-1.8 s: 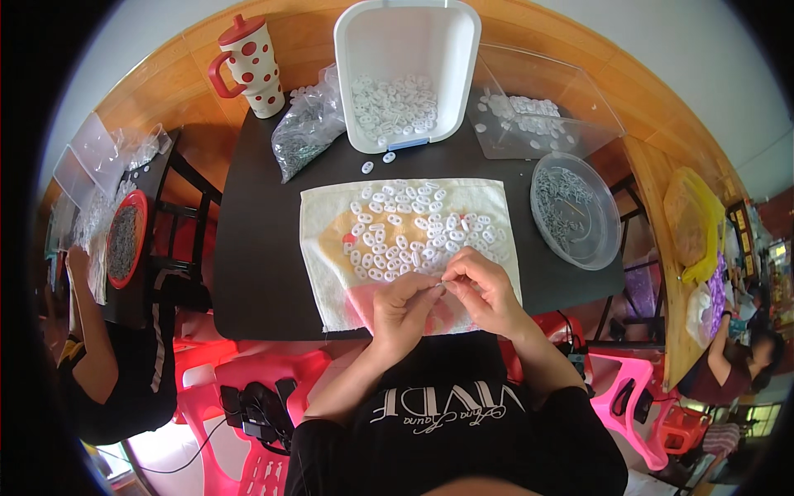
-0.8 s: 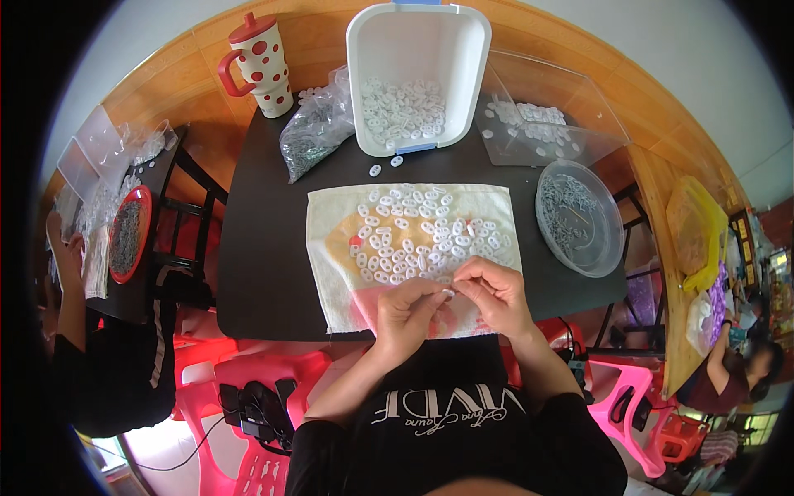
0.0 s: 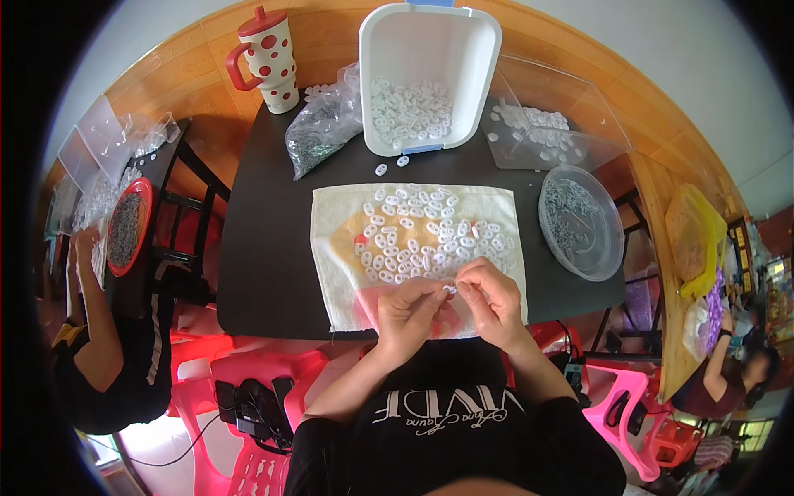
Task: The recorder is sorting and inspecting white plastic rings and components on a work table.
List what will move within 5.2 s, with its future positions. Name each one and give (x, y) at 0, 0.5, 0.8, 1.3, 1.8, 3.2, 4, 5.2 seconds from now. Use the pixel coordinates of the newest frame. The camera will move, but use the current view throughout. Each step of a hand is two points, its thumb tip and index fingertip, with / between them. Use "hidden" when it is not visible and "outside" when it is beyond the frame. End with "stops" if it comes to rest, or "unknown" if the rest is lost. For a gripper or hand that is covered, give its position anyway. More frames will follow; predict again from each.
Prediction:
left hand: (441, 293)/(447, 287) (441, 296)/(446, 290) (442, 293)/(447, 287) (435, 296)/(441, 288) (440, 294)/(444, 286) (440, 297)/(445, 272) (441, 302)/(449, 278) (433, 313)/(446, 302)
right hand: (459, 284)/(460, 284) (456, 287)/(458, 287) (458, 287)/(460, 288) (489, 288)/(483, 277) (484, 288)/(478, 280) (459, 285)/(455, 279) (462, 302)/(458, 282) (463, 320)/(458, 314)

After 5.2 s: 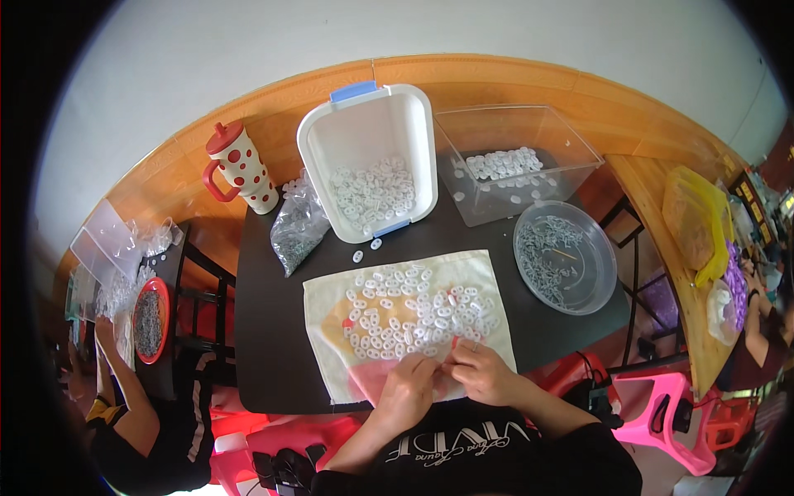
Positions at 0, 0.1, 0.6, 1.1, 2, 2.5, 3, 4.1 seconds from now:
cream towel with pink and orange print: (407, 327) (407, 327) (407, 327) (407, 327) (409, 313) (421, 318) (399, 314) (396, 316)
small white plastic buckle assembly: (442, 363) (442, 364) (443, 366) (511, 140) hidden hidden hidden hidden
left hand: (428, 377)/(437, 365) (427, 379)/(437, 367) (426, 383)/(437, 371) (439, 377)/(443, 362) (321, 273)/(316, 270) (375, 293)/(376, 279) (342, 382)/(343, 371) (329, 340)/(326, 321)
right hand: (459, 378)/(452, 374) (458, 379)/(451, 374) (458, 383)/(457, 380) (525, 156)/(525, 154) (454, 242)/(440, 229) (477, 252)/(466, 236) (512, 342)/(505, 335) (451, 307)/(435, 297)

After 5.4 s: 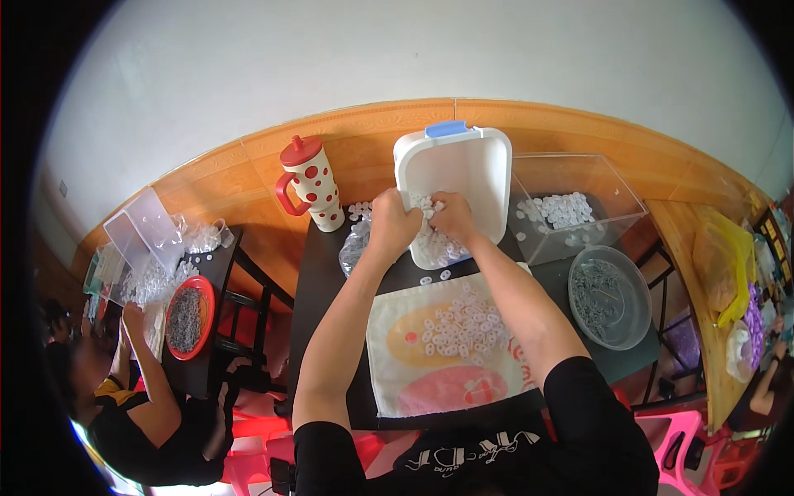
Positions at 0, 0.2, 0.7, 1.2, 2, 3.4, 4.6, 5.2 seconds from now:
handful of white plastic rings: (433, 208) (444, 216) (470, 259) (469, 318) stops
left hand: (412, 211)/(408, 205) (410, 211)/(406, 205) (411, 211)/(401, 194) (451, 382)/(451, 368) (479, 388)/(484, 378) (487, 371)/(494, 354) (478, 378)/(483, 363) (488, 376)/(494, 368)
right hand: (431, 217)/(429, 203) (436, 208)/(435, 196) (461, 272)/(452, 256) (487, 316)/(473, 305) (505, 323)/(492, 316) (581, 318)/(583, 317) (528, 361)/(528, 359) (526, 363)/(524, 362)

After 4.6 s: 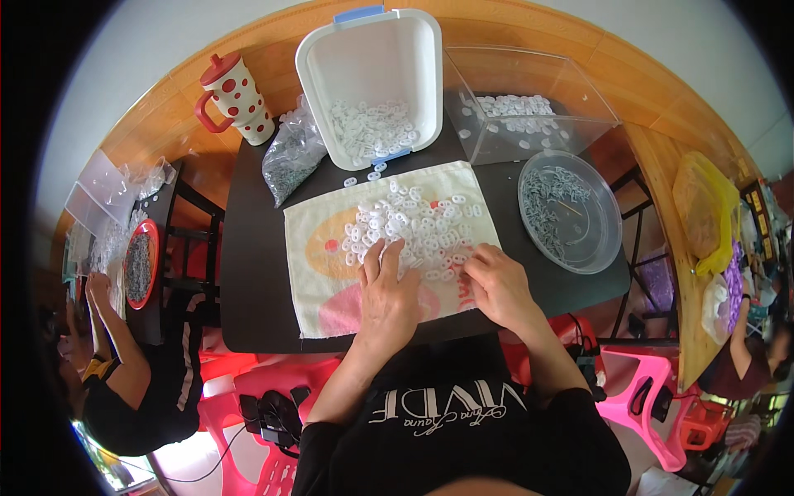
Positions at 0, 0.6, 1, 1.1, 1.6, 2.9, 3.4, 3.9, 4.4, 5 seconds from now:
small white plastic buckle assembly: hidden hidden (441, 284) (441, 284) (435, 280) (427, 283) (425, 286) (423, 290) (417, 284) (409, 284)
left hand: (411, 293)/(415, 276) (420, 292)/(425, 282) (437, 292)/(439, 284) (435, 291)/(437, 285) (431, 288)/(431, 287) (417, 287)/(421, 272) (419, 291)/(422, 276) (420, 293)/(422, 281) (412, 290)/(414, 272) (404, 281)/(408, 275)
right hand: (471, 277)/(470, 274) (465, 279)/(462, 277) (447, 283)/(444, 283) (446, 283)/(443, 283) (450, 280)/(449, 271) (440, 277)/(441, 269) (438, 278)/(436, 272) (433, 284)/(428, 283) (490, 251)/(491, 243) (471, 263)/(466, 255)

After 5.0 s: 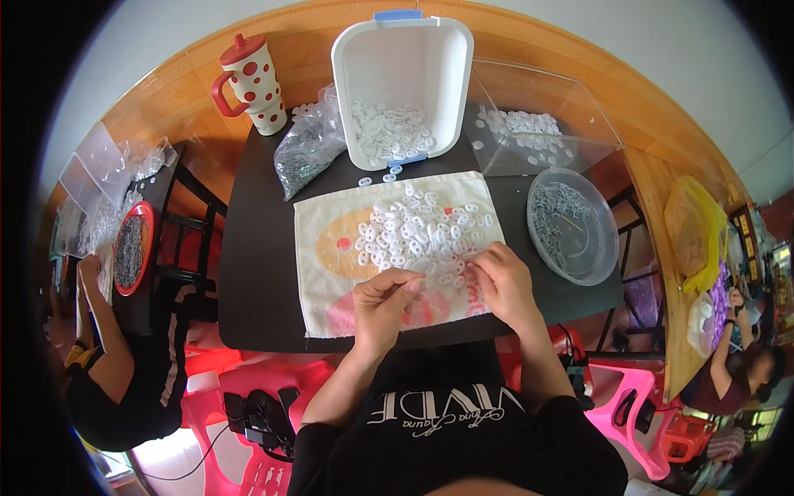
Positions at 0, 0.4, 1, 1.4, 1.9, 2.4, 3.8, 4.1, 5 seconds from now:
small white plastic buckle assembly: (421, 286) (432, 285) (438, 285) (440, 286) (436, 292) (432, 291) (546, 132) hidden hidden
left hand: (416, 284)/(420, 277) (423, 284)/(427, 272) (433, 295)/(439, 279) (431, 296)/(437, 281) (424, 298)/(432, 282) (413, 303)/(431, 280) (404, 298)/(413, 278) (401, 308)/(408, 298) (411, 315)/(415, 307)
right hand: (478, 269)/(475, 262) (489, 276)/(479, 269) (460, 281)/(452, 268) (452, 286)/(445, 276) (451, 293)/(442, 286) (443, 315)/(440, 308) (541, 157)/(542, 158) (508, 196)/(508, 193) (455, 264)/(445, 256)

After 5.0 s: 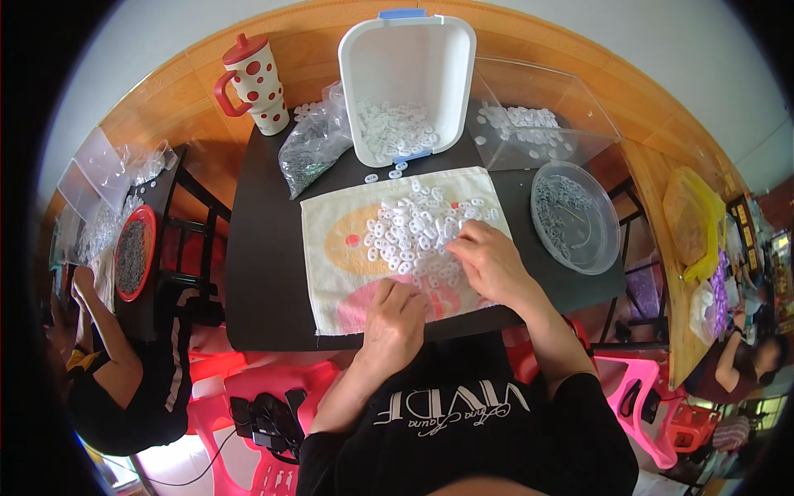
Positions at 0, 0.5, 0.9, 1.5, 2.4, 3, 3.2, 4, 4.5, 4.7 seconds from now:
small white plastic buckle assembly: hidden hidden hidden (435, 283) (444, 286) (448, 291) (449, 292) (431, 281) stops
left hand: (422, 309)/(426, 301) (419, 304)/(422, 298) (422, 295)/(426, 282) (431, 290)/(437, 279) (438, 296)/(444, 281) (444, 299)/(450, 282) (446, 301)/(452, 286) (430, 293)/(433, 277) stops
right hand: (463, 257)/(453, 249) (447, 287)/(444, 276) (449, 287)/(445, 282) (486, 287)/(479, 284) (468, 288)/(464, 284) (464, 290)/(463, 280) (463, 290)/(460, 281) (499, 269)/(494, 263) (490, 277)/(481, 271) (496, 274)/(489, 260)

